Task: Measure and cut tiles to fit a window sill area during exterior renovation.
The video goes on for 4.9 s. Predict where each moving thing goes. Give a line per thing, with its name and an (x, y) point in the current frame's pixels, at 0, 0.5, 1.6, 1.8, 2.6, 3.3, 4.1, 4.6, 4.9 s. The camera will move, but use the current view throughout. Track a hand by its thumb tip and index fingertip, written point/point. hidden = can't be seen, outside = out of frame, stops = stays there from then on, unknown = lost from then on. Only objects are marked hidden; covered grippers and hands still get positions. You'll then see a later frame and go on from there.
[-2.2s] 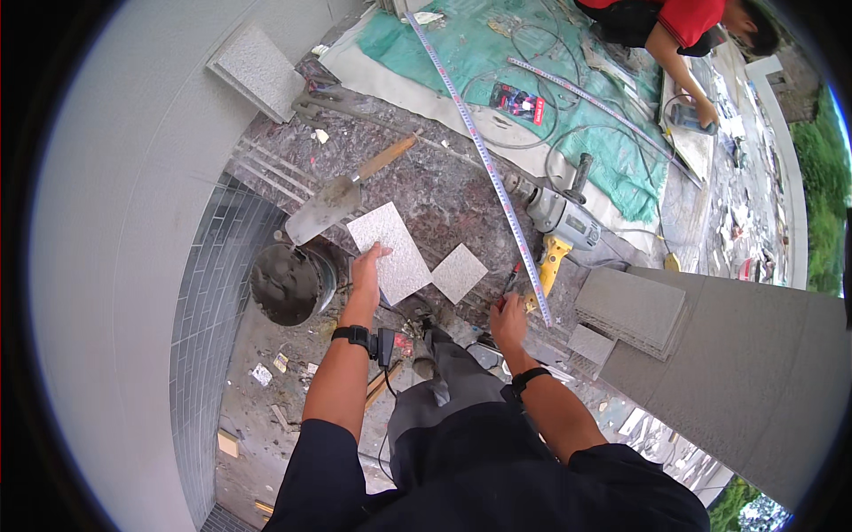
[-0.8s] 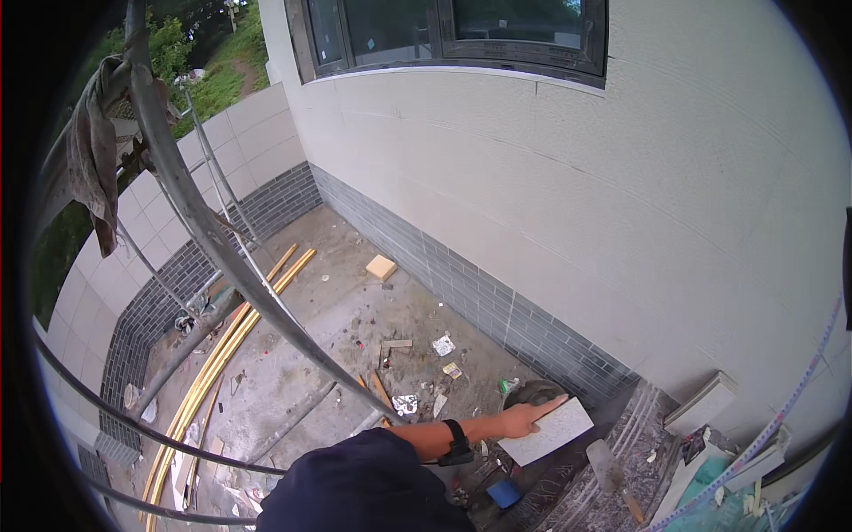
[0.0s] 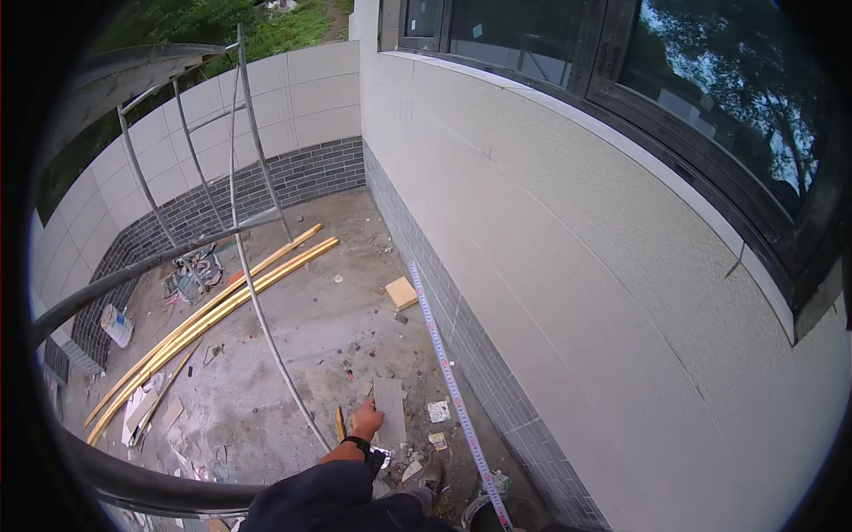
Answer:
large rectangular speckled white tile: (389, 412) (339, 341) (322, 157) (314, 143) (363, 39) (391, 39) stops
long measuring tape strip: (453, 386) (442, 335) (354, 161) (350, 153) (342, 179) (360, 162) stops
black and red marker pen: hidden (512, 411) (417, 229) (397, 207) (373, 206) (374, 196) stops
small red marker cap: hidden hidden (411, 223) (392, 202) (368, 204) hidden hidden hidden hidden
left hand: (381, 412)/(377, 402) (330, 343)/(323, 336) (318, 163)/(313, 159) (308, 151)/(304, 146) (358, 40)/(354, 36) (384, 38)/(381, 34) (382, 41)/(379, 38) (382, 38)/(380, 25) (381, 35)/(382, 24)
right hand: outside (517, 427)/(524, 418) (413, 234)/(418, 235) (394, 213)/(399, 215) (373, 209)/(377, 211) (372, 197)/(377, 200) (374, 199)/(378, 202) (374, 194)/(378, 198) (374, 192)/(378, 196)

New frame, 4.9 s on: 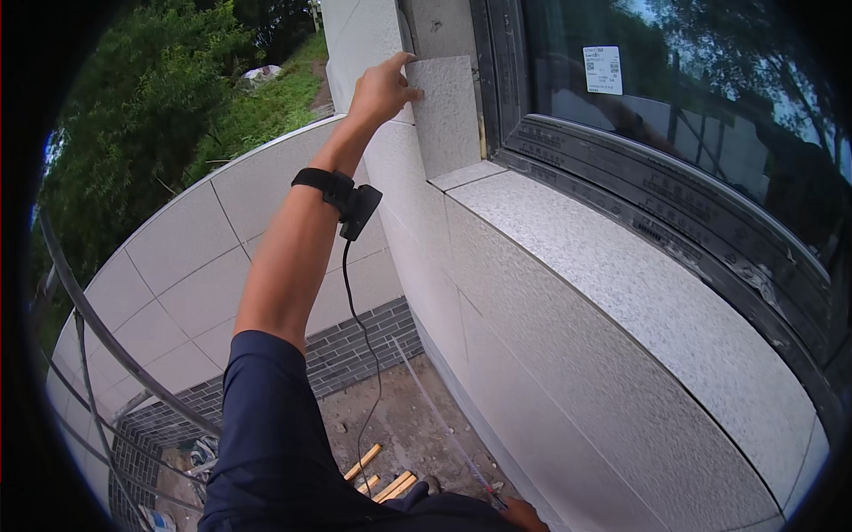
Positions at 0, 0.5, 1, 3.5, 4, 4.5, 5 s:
long measuring tape strip: (439, 418) (434, 417) (436, 417) (447, 410) (443, 416) (447, 416) (458, 416)
black and red marker pen: (495, 500) (493, 496) (494, 495) (504, 489) (501, 491) (502, 490) (510, 490)
left hand: (418, 94)/(412, 56) (418, 84)/(416, 58) (421, 82)/(416, 57) (419, 87)/(426, 55) (417, 90)/(422, 56) (417, 91)/(421, 56) (437, 84)/(430, 56)
right hand: (496, 507)/(500, 499) (495, 509)/(502, 503) (496, 509)/(503, 503) (498, 496)/(501, 491) (496, 496)/(500, 491) (497, 494)/(503, 491) (512, 499)/(515, 493)

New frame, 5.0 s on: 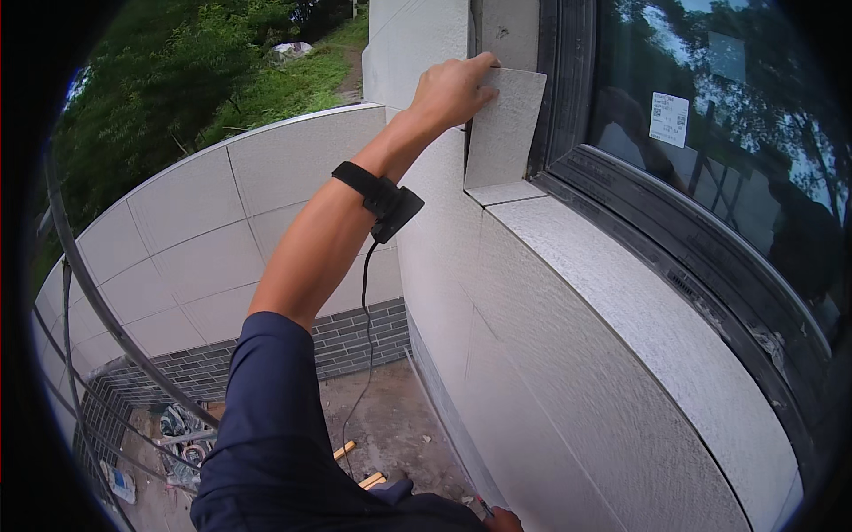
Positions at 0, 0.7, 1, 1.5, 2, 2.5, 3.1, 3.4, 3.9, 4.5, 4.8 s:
large rectangular speckled white tile: (503, 128) (291, 282) (302, 338) (353, 353) (351, 369) (350, 367) (362, 380) stops
long measuring tape strip: (443, 428) (413, 366) (363, 242) (429, 73) (509, 70) (497, 96) (497, 103) (494, 108) stops
black and red marker pen: (485, 508) (458, 468) (421, 397) (434, 131) hidden hidden hidden hidden hidden hidden hidden
small red marker cap: hidden (451, 456) (413, 382) (434, 94) hidden hidden hidden hidden hidden hidden hidden
left hand: (496, 95)/(494, 63) (254, 250)/(257, 248) (282, 297)/(287, 301) (348, 317)/(351, 324) (355, 336)/(355, 342) (352, 335)/(352, 341) (368, 347)/(368, 353) (368, 350)/(367, 355) stops
right hand: (485, 517)/(488, 512) (450, 478)/(465, 477) (410, 404)/(427, 404) (406, 153)/(444, 172) (491, 20)/(507, 39) (477, 47)/(491, 61) (476, 47)/(490, 61) (474, 51)/(490, 62) (477, 62)/(490, 72) stops

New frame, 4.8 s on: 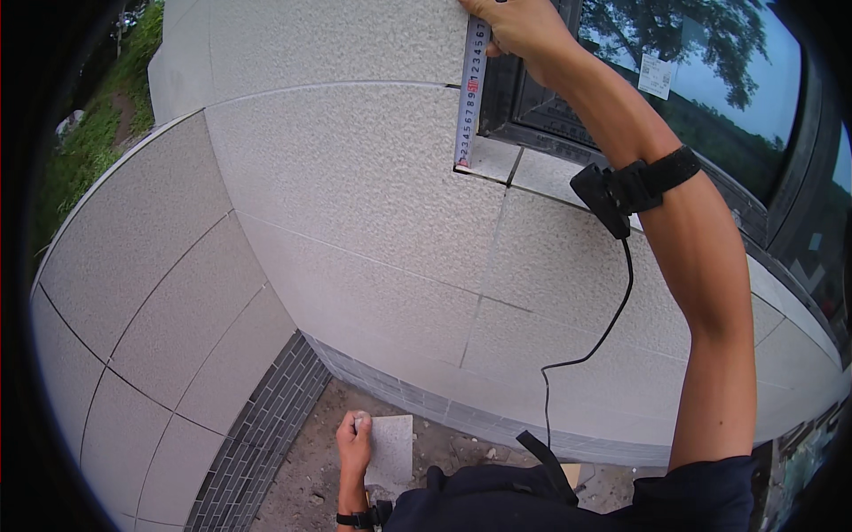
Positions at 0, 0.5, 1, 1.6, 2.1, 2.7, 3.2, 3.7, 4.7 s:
large rectangular speckled white tile: (390, 451) (390, 453) (388, 455) (391, 455) (490, 450) (673, 466) (721, 480) (749, 479) hidden
long measuring tape strip: (475, 61) (475, 61) (475, 61) (532, 56) (806, 276) hidden hidden hidden hidden
black and red marker pen: hidden hidden hidden hidden (784, 320) (747, 525) outside hidden hidden
small red marker cap: hidden hidden hidden hidden (793, 279) (756, 515) (751, 530) hidden hidden
left hand: (368, 417)/(368, 421) (368, 418)/(368, 421) (367, 420)/(368, 424) (371, 421)/(372, 424) (450, 404)/(442, 406) (652, 435)/(645, 435) (713, 459)/(711, 460) (744, 458)/(740, 461) unknown
right hand: outside/(468, 12) outside/(469, 14) outside/(469, 14) outside/(526, 5) (769, 338)/(759, 346) (743, 518)/(736, 526) (744, 531)/outside unknown

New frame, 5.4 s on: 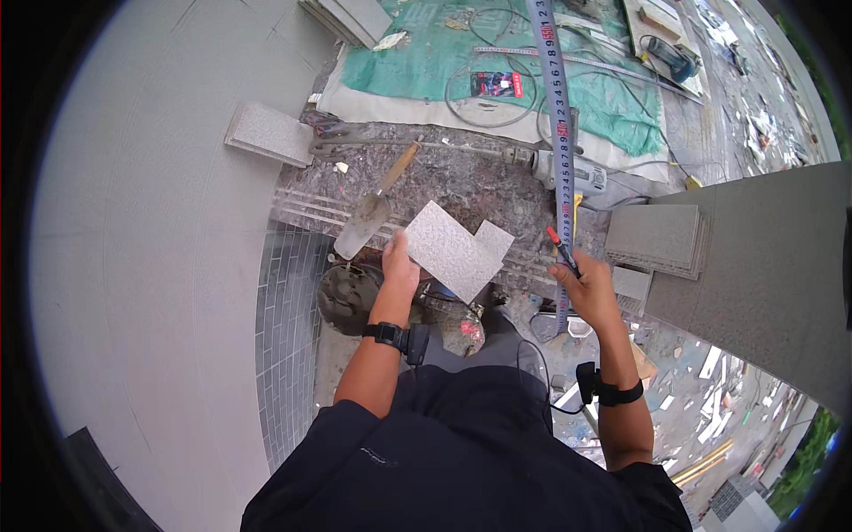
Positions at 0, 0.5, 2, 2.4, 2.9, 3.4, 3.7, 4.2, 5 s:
large rectangular speckled white tile: (450, 251) (466, 253) (476, 253) stops
long measuring tape strip: (562, 120) (394, 243) (424, 316) (431, 315) (410, 323) (411, 320) (406, 312) (397, 298) (397, 299)
black and red marker pen: (566, 255) (487, 289) (532, 249) (541, 234) (519, 240) (504, 249) (526, 226) (523, 211) (524, 211)
small red marker cap: (552, 235) (465, 278) (519, 230) (528, 216) (503, 220) (487, 230) (508, 213) (505, 202) (509, 206)
left hand: (398, 231)/(408, 229) (427, 274)/(433, 268) (434, 318)/(424, 314) (459, 304)/(450, 297) (443, 308)/(436, 301) (456, 288)/(456, 289) (447, 282)/(448, 283) (441, 269)/(439, 269) (441, 270)/(440, 271)
right hand: (550, 270)/(564, 269) (496, 296)/(505, 289) (522, 259)/(529, 254) (532, 247)/(534, 247) (507, 254)/(507, 253) (493, 263)/(493, 262) (523, 235)/(519, 238) (521, 212)/(524, 218) (521, 210)/(525, 217)

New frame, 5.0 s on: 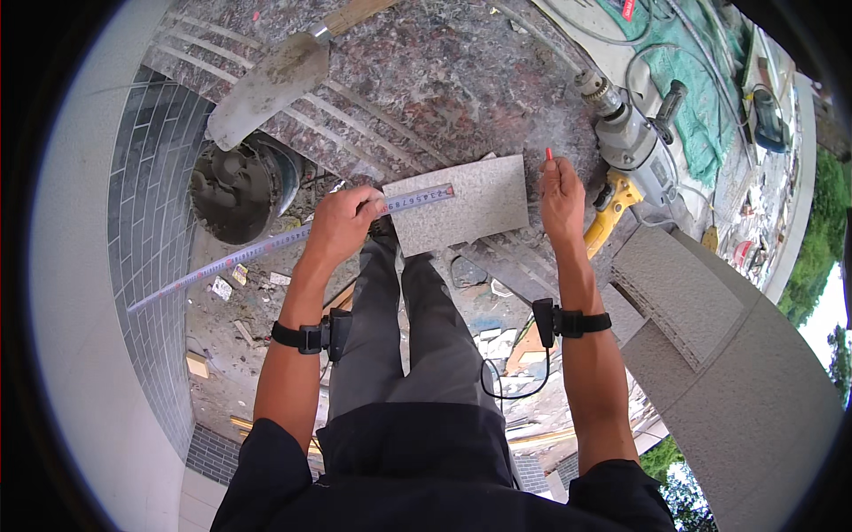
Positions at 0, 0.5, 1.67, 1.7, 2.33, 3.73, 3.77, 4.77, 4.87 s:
long measuring tape strip: (293, 235) (289, 238) (304, 286) stops
black and red marker pen: (550, 164) (554, 168) (512, 268) (511, 268) (505, 267) stops
left hand: (381, 202)/(377, 200) (385, 203)/(381, 203) (398, 254)/(396, 251) stops
right hand: (550, 162)/(544, 171) (551, 171)/(553, 167) (482, 249)/(483, 237) (482, 250)/(483, 239) (479, 251)/(485, 247) stops

